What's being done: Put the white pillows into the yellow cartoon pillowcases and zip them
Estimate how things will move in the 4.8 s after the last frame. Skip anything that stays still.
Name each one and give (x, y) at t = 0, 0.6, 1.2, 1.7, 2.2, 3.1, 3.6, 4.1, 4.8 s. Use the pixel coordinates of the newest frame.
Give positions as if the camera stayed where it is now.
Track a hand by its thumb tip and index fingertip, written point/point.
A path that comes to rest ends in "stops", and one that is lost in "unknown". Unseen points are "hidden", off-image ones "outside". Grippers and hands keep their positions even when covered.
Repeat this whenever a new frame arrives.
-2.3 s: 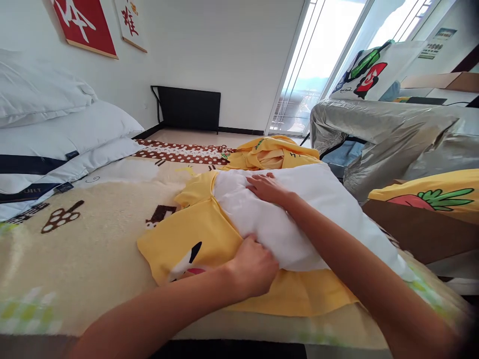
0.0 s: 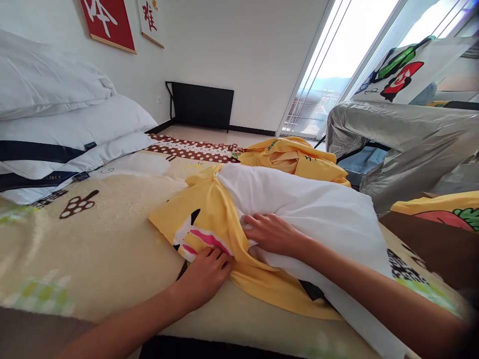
yellow rabbit-print pillowcase: (213, 224) (224, 226) (229, 236) (238, 212) (215, 227) (215, 216) (212, 217) (211, 217) (211, 213)
white pillow: (314, 219) (315, 222) (312, 216) (308, 204) (254, 188) stops
left hand: (221, 267)/(225, 267) (253, 286)/(251, 290) (186, 225)/(194, 225) (185, 171)/(183, 168) (173, 210)/(178, 202) (167, 192)/(173, 193) (159, 199)/(162, 195) (168, 193)/(166, 199) (166, 202)/(161, 210)
right hand: (254, 233)/(244, 233) (244, 230)/(245, 232) (257, 235)/(239, 225) (290, 229)/(281, 218) (200, 190)/(201, 191) (174, 186)/(177, 186) (172, 197)/(177, 199) (168, 194)/(178, 196) (179, 191)/(173, 192)

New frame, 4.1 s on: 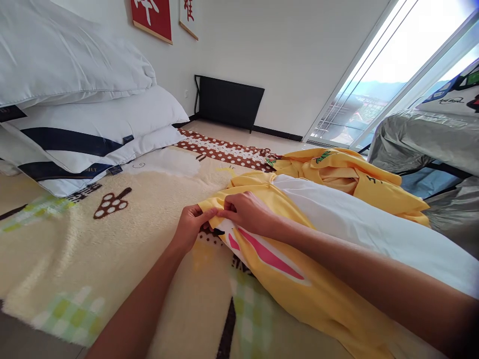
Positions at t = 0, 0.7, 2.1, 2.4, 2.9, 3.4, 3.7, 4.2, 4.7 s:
yellow rabbit-print pillowcase: (281, 257) (279, 250) (279, 254) (280, 255) (276, 256) (279, 277) (279, 277) (283, 261) (280, 254)
left hand: (220, 212)/(214, 217) (218, 225)/(209, 233) (218, 227)/(204, 237) (217, 216)/(220, 220) (222, 215)/(215, 222) (214, 212)/(212, 215) (212, 210)/(216, 209) (217, 210)/(218, 213) (216, 210)/(218, 206)
right hand: (218, 212)/(229, 216) (230, 209)/(219, 208) (229, 200)/(231, 206) (231, 199)/(236, 206) (225, 205)/(230, 212) (217, 226)/(225, 227) (222, 232)/(227, 233) (228, 237)/(237, 245) (224, 207)/(223, 211)

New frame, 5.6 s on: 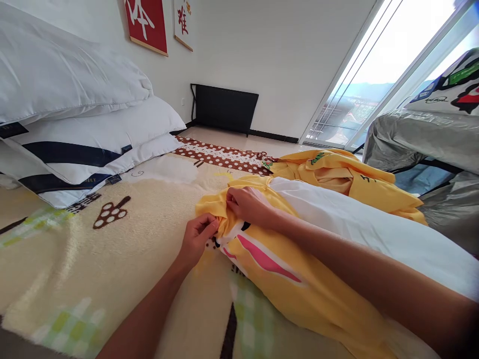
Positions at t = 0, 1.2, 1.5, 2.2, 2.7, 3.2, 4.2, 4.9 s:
yellow rabbit-print pillowcase: (277, 254) (274, 273) (275, 281) (275, 281) (273, 258) (276, 256) (274, 259) (276, 267)
left hand: (220, 221)/(213, 233) (208, 216)/(212, 207) (207, 214)/(213, 209) (210, 215)/(212, 210) (207, 214)/(209, 212) (207, 210)/(207, 213) (218, 219)/(214, 219) (207, 212)/(210, 212)
right hand: (228, 201)/(231, 204) (209, 233)/(219, 230) (214, 237)/(219, 239) (224, 253)/(228, 252) (216, 212)/(213, 214) (221, 205)/(224, 207) (217, 211)/(221, 212) (207, 218)/(214, 226)

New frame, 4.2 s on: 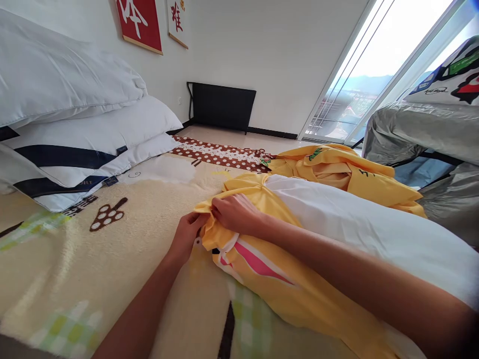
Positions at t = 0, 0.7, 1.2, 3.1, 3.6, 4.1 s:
yellow rabbit-print pillowcase: (271, 257) (272, 266) (271, 275) (271, 258) stops
left hand: (213, 218)/(210, 219) (203, 212)/(206, 211) (199, 212)/(204, 207) (205, 213)/(205, 210) (203, 211)/(205, 211) (199, 212)/(199, 214)
right hand: (213, 211)/(218, 212) (202, 218)/(210, 226) (205, 238)/(207, 242) (203, 216)/(209, 218) (204, 210)/(211, 212) (207, 204)/(213, 209)

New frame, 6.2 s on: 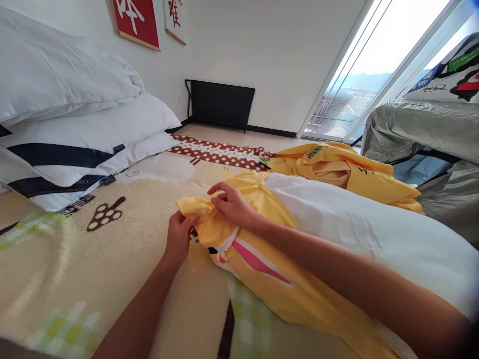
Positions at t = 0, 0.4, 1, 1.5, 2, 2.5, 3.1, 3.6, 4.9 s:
yellow rabbit-print pillowcase: (269, 254) (269, 256) (271, 249) (269, 248) (265, 245) (287, 258) (285, 250) (294, 256) (306, 257)
left hand: (202, 216)/(200, 214) (210, 210)/(207, 207) (201, 206)/(200, 205) (197, 204)/(197, 201) (186, 201)/(187, 198) (182, 201)/(184, 198) (186, 205)/(188, 203) (192, 206)/(196, 204) unknown
right hand: (212, 200)/(210, 196) (212, 201)/(209, 197) (302, 205)/(294, 199) (363, 288)/(330, 264) (335, 336)/(316, 323) (413, 310)/(395, 306) (343, 256)/(316, 240) (344, 254)/(324, 252) (343, 257)/(321, 252)

